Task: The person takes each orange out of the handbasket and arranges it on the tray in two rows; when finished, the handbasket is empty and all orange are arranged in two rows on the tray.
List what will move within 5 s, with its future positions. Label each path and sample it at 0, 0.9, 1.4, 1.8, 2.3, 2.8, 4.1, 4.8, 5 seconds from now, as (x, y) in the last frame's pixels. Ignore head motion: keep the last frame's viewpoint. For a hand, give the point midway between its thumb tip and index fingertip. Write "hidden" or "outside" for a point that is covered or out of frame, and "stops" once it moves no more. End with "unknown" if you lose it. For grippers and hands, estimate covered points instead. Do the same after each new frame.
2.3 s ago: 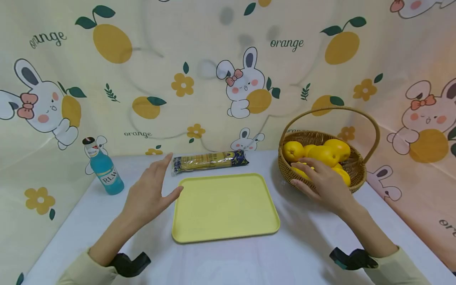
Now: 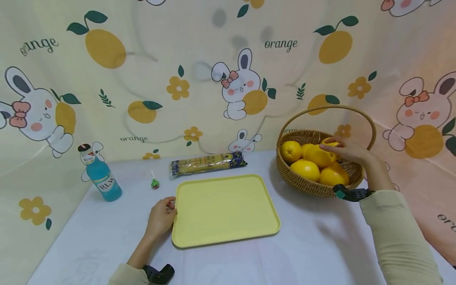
orange: (320, 156) (320, 155) (320, 152) (309, 146) (286, 155) (255, 168) (196, 185) (190, 185) (189, 186)
right hand: (328, 145) (324, 150) (326, 147) (316, 140) (290, 150) (259, 162) (199, 179) (191, 179) (191, 181)

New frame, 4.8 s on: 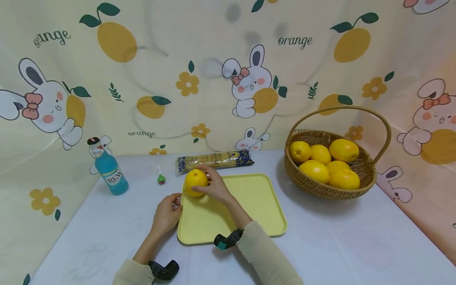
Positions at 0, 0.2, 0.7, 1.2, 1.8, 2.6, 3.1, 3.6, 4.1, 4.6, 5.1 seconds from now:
right hand: (198, 177) (198, 178) (200, 182) (198, 179) (197, 178) (197, 178) (207, 172) (233, 163) (271, 158) (308, 147) (331, 137)

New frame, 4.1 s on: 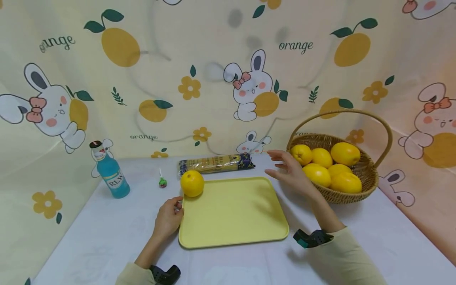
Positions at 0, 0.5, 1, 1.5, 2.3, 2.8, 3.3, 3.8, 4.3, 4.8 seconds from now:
orange: (345, 154) (345, 154) (345, 154) (344, 154) (344, 154) (343, 154) (342, 154) (342, 152) (334, 142) (322, 146)
right hand: (272, 161) (309, 150) (332, 140) (345, 139) (349, 144) (349, 147) (346, 151) (349, 149) (340, 140) (326, 142)

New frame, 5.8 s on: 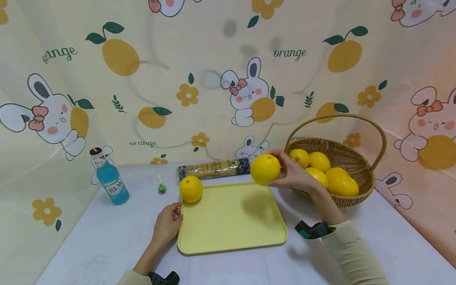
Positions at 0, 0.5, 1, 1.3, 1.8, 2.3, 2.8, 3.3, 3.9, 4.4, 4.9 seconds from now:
orange: (265, 169) (229, 184) (221, 186) (218, 187) (215, 186) stops
right hand: (271, 169) (235, 184) (226, 186) (224, 186) (220, 186) (220, 185) (220, 184) (221, 184) (241, 175) (279, 166) (301, 153)

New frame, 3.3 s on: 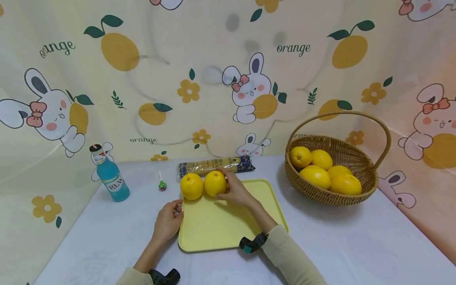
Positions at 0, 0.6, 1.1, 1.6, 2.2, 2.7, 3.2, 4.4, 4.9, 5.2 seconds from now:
right hand: (222, 181) (242, 173) (281, 165) (304, 151) (314, 147) (316, 147) (315, 146) (314, 144) (306, 153) (302, 156)

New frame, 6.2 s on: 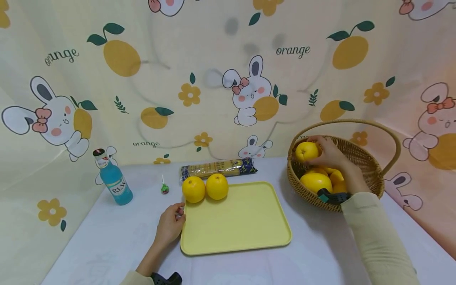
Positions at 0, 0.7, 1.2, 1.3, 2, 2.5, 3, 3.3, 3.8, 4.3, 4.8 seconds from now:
orange: (307, 153) (309, 152) (297, 164) (294, 166) (260, 176) (244, 179) (241, 182) stops
right hand: (311, 152) (311, 146) (299, 158) (295, 159) (263, 170) (247, 174) (243, 177) (242, 178) (242, 179) (245, 183) (244, 182)

